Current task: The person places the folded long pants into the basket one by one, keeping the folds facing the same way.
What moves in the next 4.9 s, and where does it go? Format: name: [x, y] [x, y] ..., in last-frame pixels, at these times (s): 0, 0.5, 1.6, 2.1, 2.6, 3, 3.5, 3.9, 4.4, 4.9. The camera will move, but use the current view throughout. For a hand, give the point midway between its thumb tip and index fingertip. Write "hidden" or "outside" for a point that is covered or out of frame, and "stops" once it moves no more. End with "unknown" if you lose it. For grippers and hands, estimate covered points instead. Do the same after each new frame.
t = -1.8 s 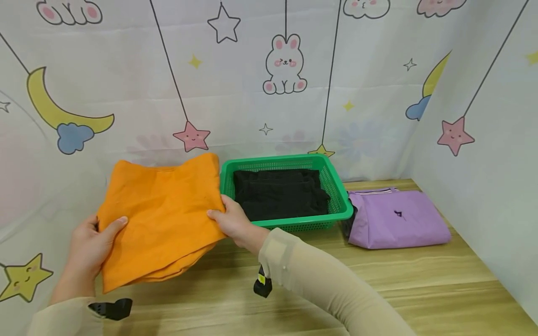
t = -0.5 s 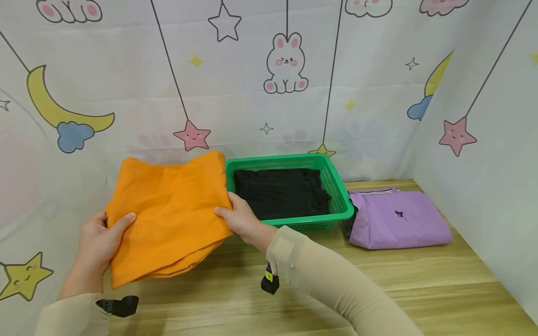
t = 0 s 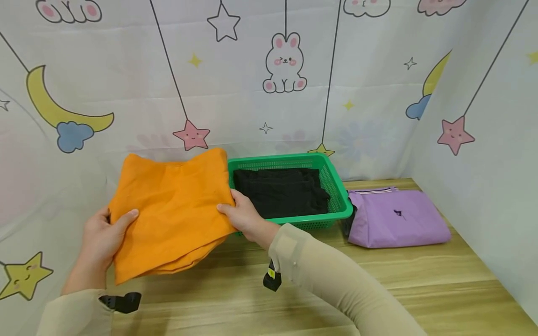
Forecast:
folded orange pants: [172, 212] [176, 210] [182, 208] [186, 206] [190, 203] [193, 203] [200, 201] [203, 199] [208, 198] [212, 197]
left hand: [131, 207] [135, 206] [142, 202] [145, 199] [149, 196] [152, 195] [159, 193] [163, 193] [168, 190] [172, 188]
right hand: [215, 198] [218, 196] [224, 193] [227, 192] [231, 191] [233, 189] [239, 188] [241, 188] [245, 186] [249, 186]

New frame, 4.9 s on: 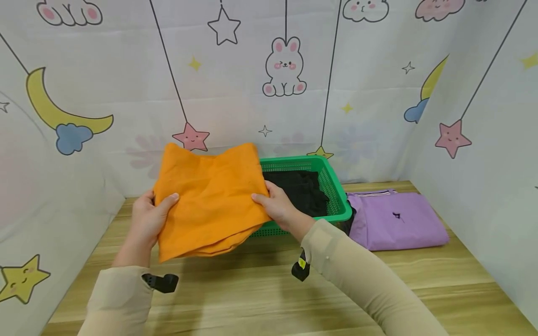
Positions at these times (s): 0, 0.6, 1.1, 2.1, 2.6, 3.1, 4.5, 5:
folded orange pants: [212, 200] [217, 199] [222, 196] [231, 195] [236, 195] [242, 193] [258, 189] [264, 189]
left hand: [172, 190] [178, 188] [182, 186] [192, 182] [198, 182] [204, 180] [222, 176] [227, 175]
right hand: [248, 188] [253, 186] [257, 185] [265, 184] [269, 184] [274, 183] [289, 180] [294, 179]

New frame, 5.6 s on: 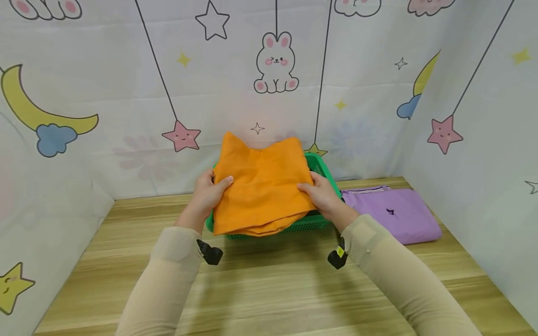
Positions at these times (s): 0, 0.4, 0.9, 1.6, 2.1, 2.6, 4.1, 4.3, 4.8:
left hand: [226, 174] [229, 175] [232, 177] [232, 180] [232, 184] [231, 186] [237, 185] [236, 187] [236, 190]
right hand: [293, 177] [296, 177] [298, 179] [299, 185] [301, 188] [298, 184] [297, 191] stops

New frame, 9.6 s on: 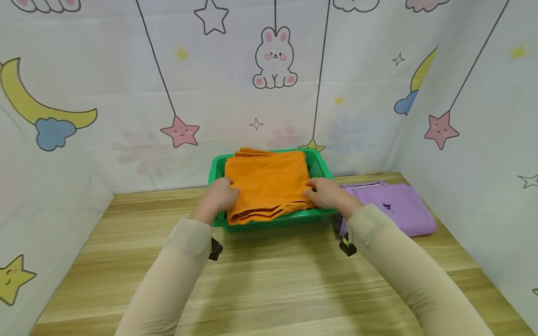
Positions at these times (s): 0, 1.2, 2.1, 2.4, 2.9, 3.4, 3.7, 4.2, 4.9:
left hand: [233, 183] [245, 182] unknown

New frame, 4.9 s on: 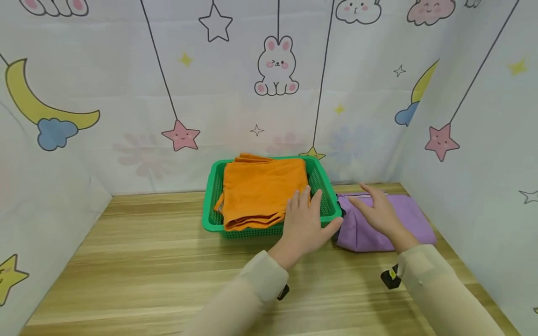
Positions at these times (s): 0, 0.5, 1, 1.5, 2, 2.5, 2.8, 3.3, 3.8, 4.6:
left hand: [325, 202] [337, 205] [347, 211] [356, 219] [366, 224] [370, 230] [373, 231] [366, 232] [355, 229] [349, 230]
right hand: [349, 189] [361, 193] [370, 196] [378, 199] [384, 201] [390, 204] [390, 206] [392, 207] [399, 209] [403, 208]

